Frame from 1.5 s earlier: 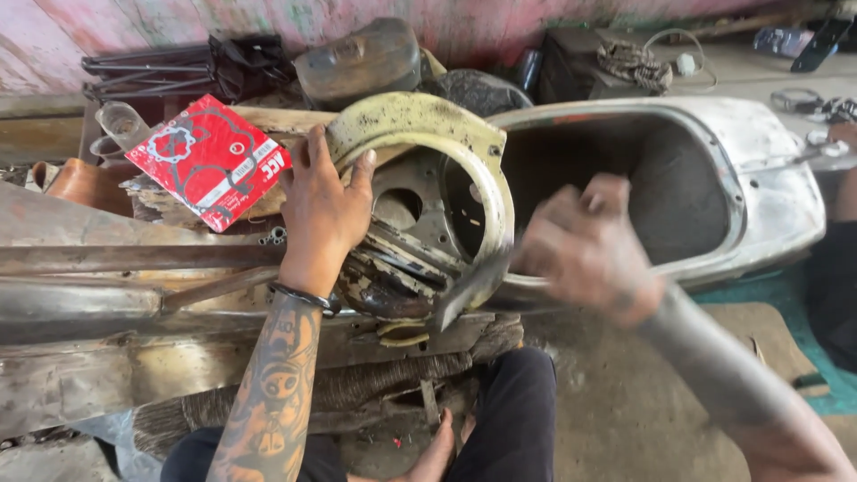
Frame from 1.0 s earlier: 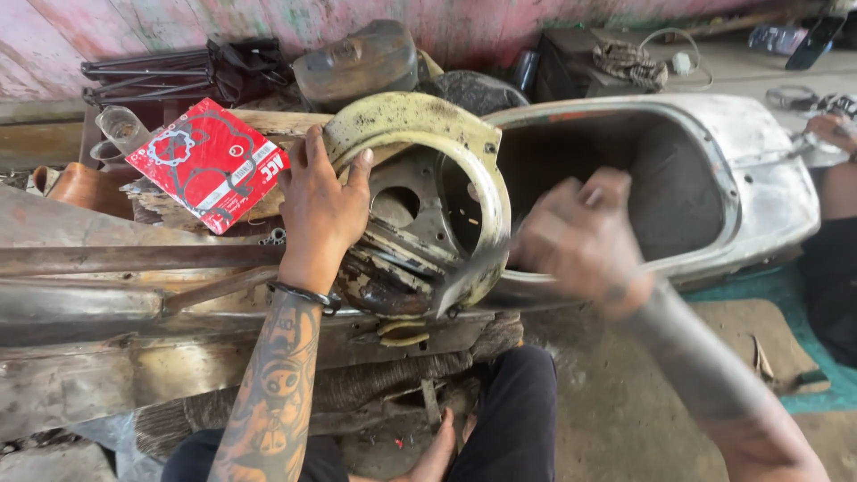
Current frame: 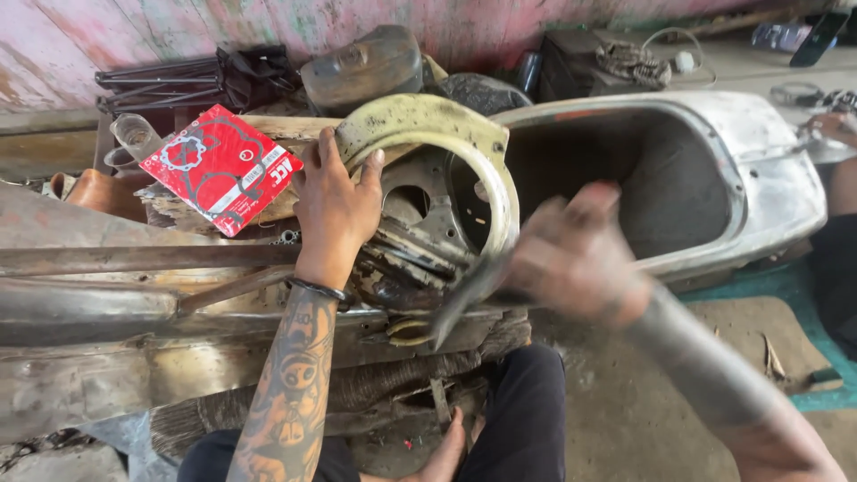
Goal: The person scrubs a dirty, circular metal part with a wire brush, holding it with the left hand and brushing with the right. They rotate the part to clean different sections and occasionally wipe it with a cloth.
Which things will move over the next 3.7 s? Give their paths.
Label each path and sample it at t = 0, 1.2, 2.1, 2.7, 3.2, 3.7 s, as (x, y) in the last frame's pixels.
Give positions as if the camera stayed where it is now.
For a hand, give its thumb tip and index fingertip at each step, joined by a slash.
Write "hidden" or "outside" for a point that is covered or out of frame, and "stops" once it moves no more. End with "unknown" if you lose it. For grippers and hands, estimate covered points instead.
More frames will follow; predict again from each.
wire brush with red handle: (503, 272) (540, 254) (523, 236) (527, 248) (514, 251) (511, 279)
right hand: (503, 273)/(523, 275) (576, 224)/(575, 222) (527, 237)/(534, 233) (527, 235)/(558, 231) (506, 242)/(536, 239) (526, 233)/(522, 245)

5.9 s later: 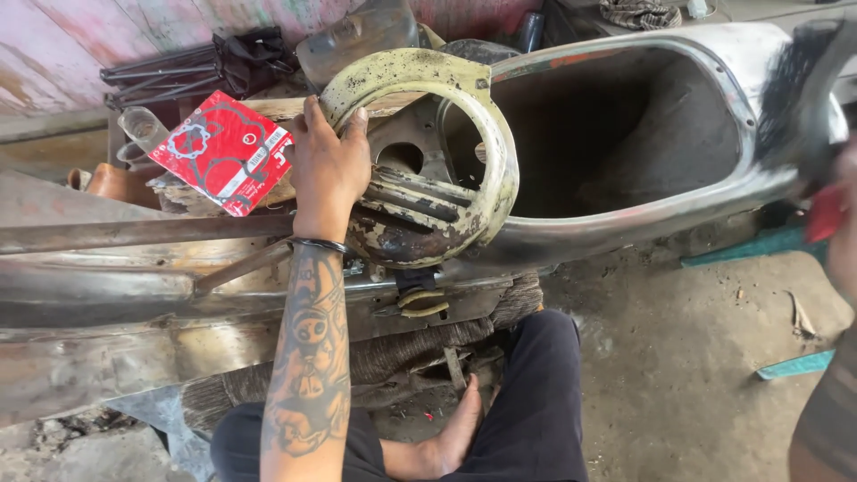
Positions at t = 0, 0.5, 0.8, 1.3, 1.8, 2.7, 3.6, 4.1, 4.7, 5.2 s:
cream circular metal fan cover: (418, 158) (421, 164) (424, 169) (421, 167) (417, 168) (414, 165) (412, 176) (414, 166) stops
wire brush with red handle: (811, 141) (533, 283) (531, 243) (526, 250) (526, 245) (525, 311) (487, 315) (481, 283) (536, 272) (540, 274)
left hand: (358, 111)/(308, 100) (354, 123)/(307, 120) (352, 126)/(310, 124) (351, 128)/(308, 122) (351, 129)/(302, 122) (344, 132)/(300, 126) stops
right hand: (826, 189)/(825, 173) (524, 316)/(532, 297) (516, 283)/(526, 266) (511, 281)/(521, 267) (504, 280)/(513, 274) (501, 327)/(506, 328) (478, 326)/(488, 323) (481, 304)/(483, 302) (502, 289)/(514, 283) (506, 288)/(518, 285)

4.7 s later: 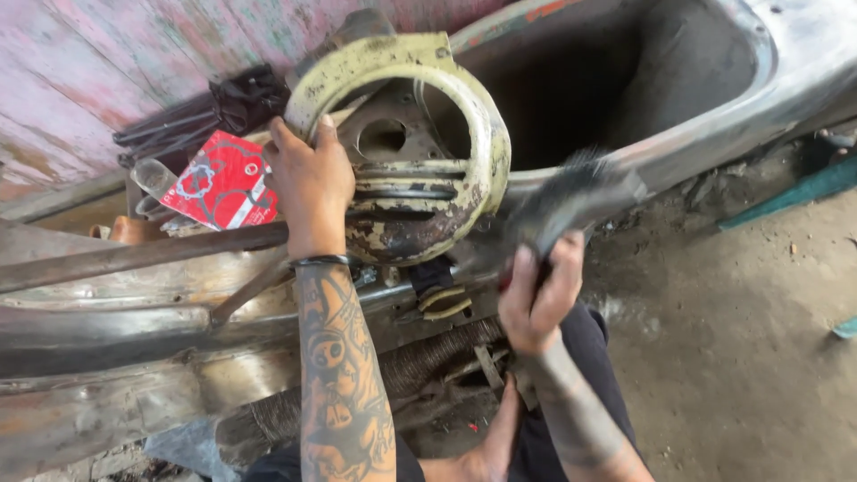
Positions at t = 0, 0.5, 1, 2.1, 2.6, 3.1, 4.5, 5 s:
wire brush with red handle: (546, 228) (550, 228) (558, 205) (516, 223) (512, 218) (504, 247) (481, 269) (523, 214)
right hand: (512, 252)/(524, 244) (516, 251)/(529, 245) (542, 229)/(556, 226) (505, 245)/(514, 248) (506, 242)/(515, 244) (496, 265)/(509, 271) (481, 278)/(495, 276) (508, 240)/(521, 243)

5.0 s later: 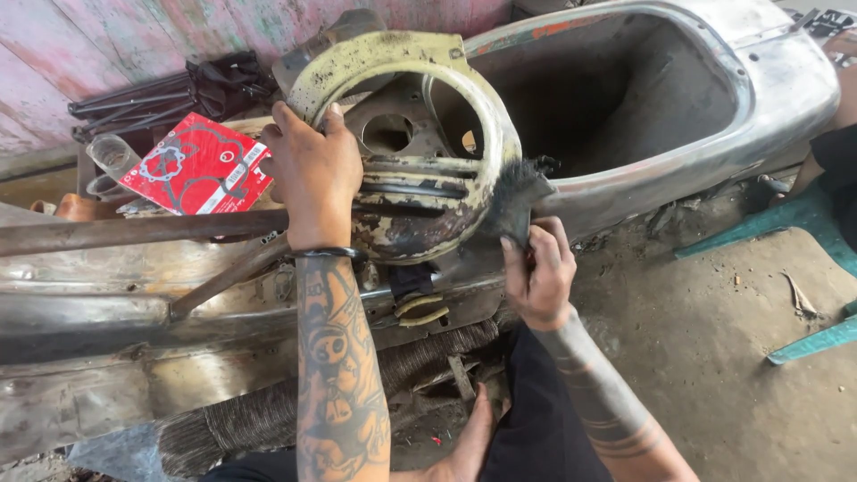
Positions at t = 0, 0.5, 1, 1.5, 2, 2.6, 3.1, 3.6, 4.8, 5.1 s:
wire brush with red handle: (517, 225) (492, 235) (495, 256) (468, 285) (494, 279) (500, 287) (513, 283) (522, 277) (508, 261) (540, 231)
right hand: (500, 249)/(513, 253) (493, 255)/(504, 260) (496, 265)/(504, 268) (477, 290)/(486, 291) (495, 288)/(501, 289) (503, 307)/(511, 312) (511, 304)/(516, 307) (502, 309)/(520, 303) (501, 273)/(507, 275) (519, 256)/(535, 267)

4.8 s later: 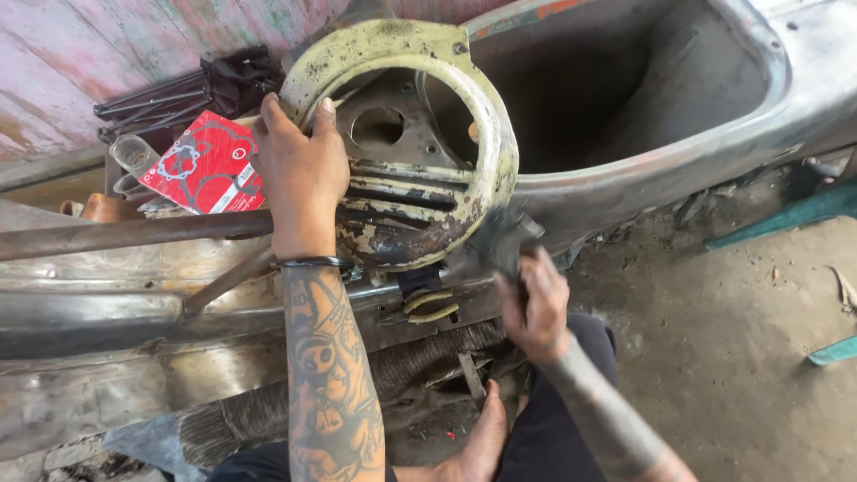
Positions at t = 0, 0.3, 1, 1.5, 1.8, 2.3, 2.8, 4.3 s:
cream circular metal fan cover: (402, 143) (404, 140) (405, 142) (402, 143) (404, 144) (404, 154) (416, 160) (417, 156)
wire brush with red handle: (509, 260) (542, 227) (514, 266) (535, 251) (528, 246) (646, 233) (690, 229) (514, 193)
left hand: (320, 101)/(267, 97) (321, 100)/(267, 96) (320, 103)/(268, 99) (319, 101)/(268, 98) (319, 100)/(267, 95) (329, 99)/(285, 73) (387, 74)/(356, 30) (364, 141)/(287, 98)
right hand: (501, 272)/(509, 274) (519, 255)/(537, 265) (513, 282)/(519, 284) (522, 265)/(531, 265) (521, 264)/(528, 264) (626, 274)/(636, 287) (685, 271)/(678, 274) (527, 227)/(535, 214)

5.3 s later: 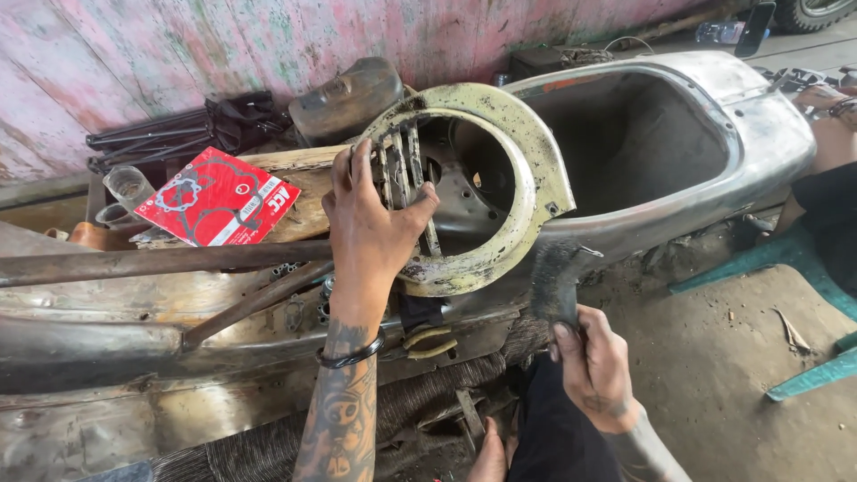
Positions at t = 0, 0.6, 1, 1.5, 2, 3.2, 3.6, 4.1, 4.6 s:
wire brush with red handle: (560, 301) (559, 272) (550, 243) (535, 237) (532, 241) (498, 253) (527, 226) (538, 228) (523, 235)
right hand: (562, 328)/(561, 317) (541, 297)/(544, 287) (528, 283)/(527, 279) (516, 289)/(521, 282) (521, 281)/(525, 278) (508, 282)/(516, 279) (514, 275)/(523, 271) (523, 276)/(537, 267) (531, 279)/(539, 277)

